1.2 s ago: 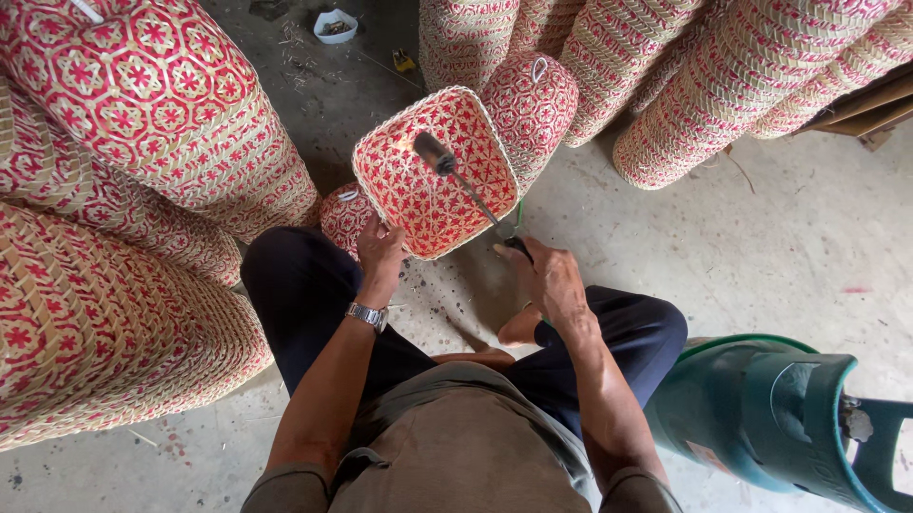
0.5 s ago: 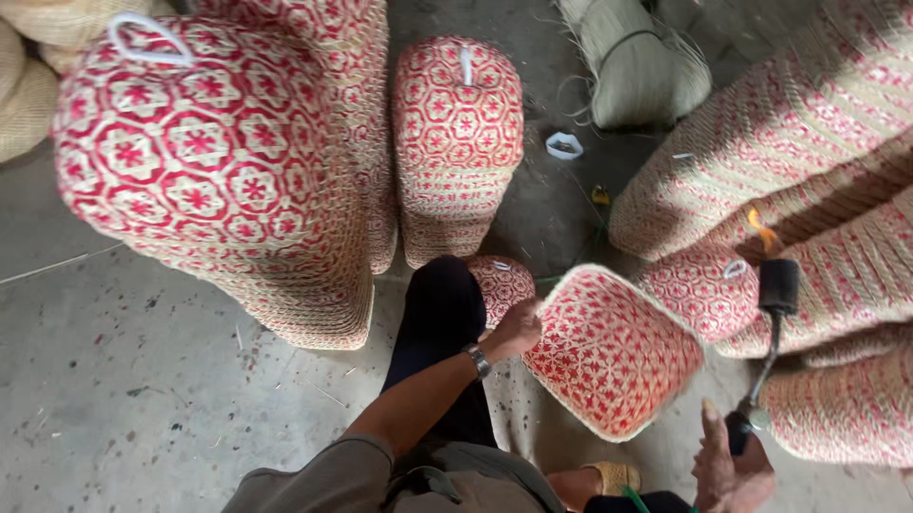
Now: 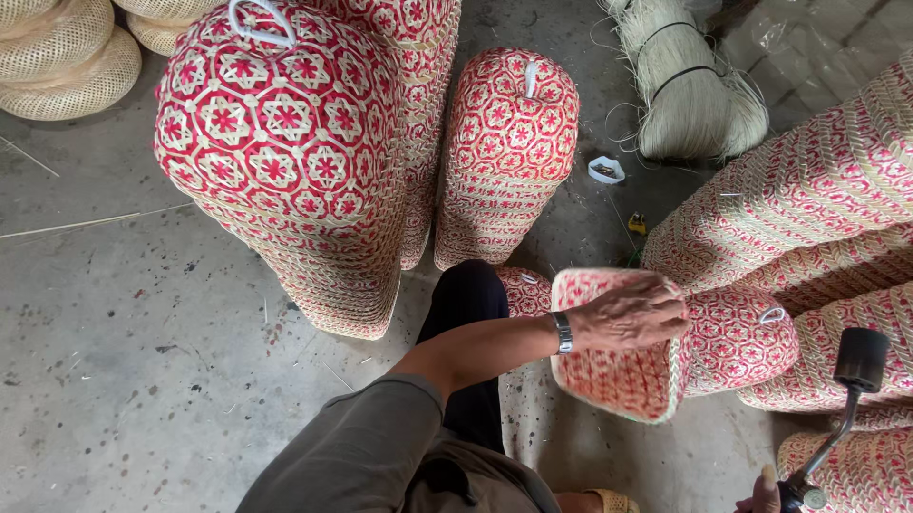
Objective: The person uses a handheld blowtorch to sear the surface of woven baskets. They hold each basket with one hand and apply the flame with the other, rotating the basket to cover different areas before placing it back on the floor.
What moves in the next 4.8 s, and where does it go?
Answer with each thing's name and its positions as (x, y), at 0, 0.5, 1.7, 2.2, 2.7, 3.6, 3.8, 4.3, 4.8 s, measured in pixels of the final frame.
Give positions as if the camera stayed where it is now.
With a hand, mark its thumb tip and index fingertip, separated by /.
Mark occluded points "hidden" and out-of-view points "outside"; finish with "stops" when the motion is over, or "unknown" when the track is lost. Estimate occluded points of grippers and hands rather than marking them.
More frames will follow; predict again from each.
handheld gas blowtorch: (837, 432) (758, 401) (739, 399) (712, 391) (713, 388) (689, 324) (665, 249) (617, 193) (619, 204)
red patterned woven basket: (619, 346) (631, 265) (612, 135) (508, 77) (527, 91) (512, 99) stops
left hand: (659, 323)/(677, 315) (635, 241)/(637, 213) (534, 91)/(536, 68) (442, 34)/(447, 29) (563, 95)/(534, 35) (521, 45)/(529, 16) (519, 84)/(510, 50) (522, 280)/(527, 258) (526, 283)/(530, 266)
right hand: (766, 447)/(749, 475) (733, 466)/(709, 491) (726, 465)/(701, 492) (706, 461)/(686, 489) (702, 464)/(681, 490) (686, 396)/(675, 421) (660, 325)/(661, 345) (621, 258)/(629, 285) (631, 270)/(637, 293)

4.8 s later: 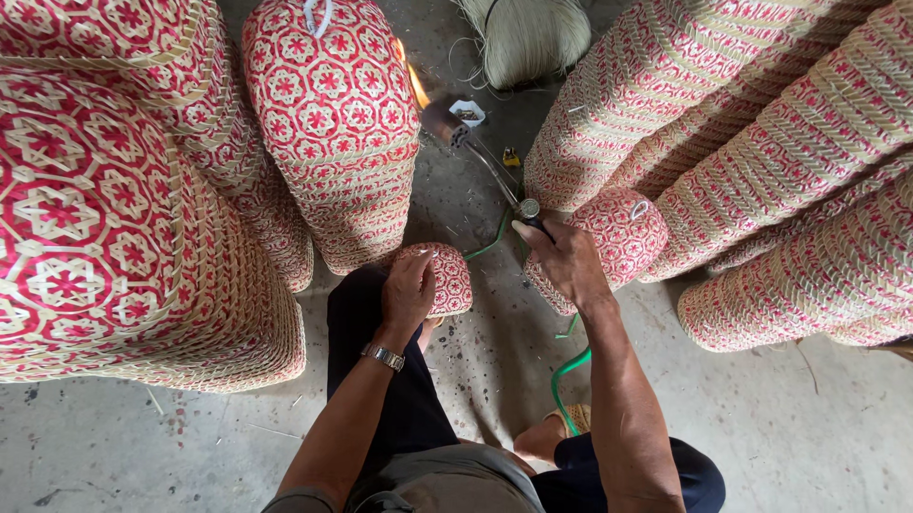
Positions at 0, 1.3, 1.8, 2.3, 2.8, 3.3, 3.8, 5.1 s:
handheld gas blowtorch: (488, 164) (482, 189) (622, 190) (627, 243) (628, 237) (616, 239) (606, 243) (718, 315)
red patterned woven basket: (441, 279) (441, 279) (441, 279) (441, 279) (442, 257) (445, 253) (449, 253) (538, 215)
left hand: (432, 269)/(430, 250) (437, 277)/(441, 258) (446, 280)/(447, 262) (452, 283)/(431, 258) (444, 272)/(410, 266) (439, 261)/(427, 238) (442, 245)/(440, 237) (463, 198)/(462, 208)
right hand: (520, 229)/(534, 248) (525, 243)/(528, 259) (627, 261)/(620, 290) (629, 302)/(620, 326) (630, 297)/(622, 318) (621, 297)/(616, 314) (616, 299)/(612, 317) (707, 395)/(702, 413)

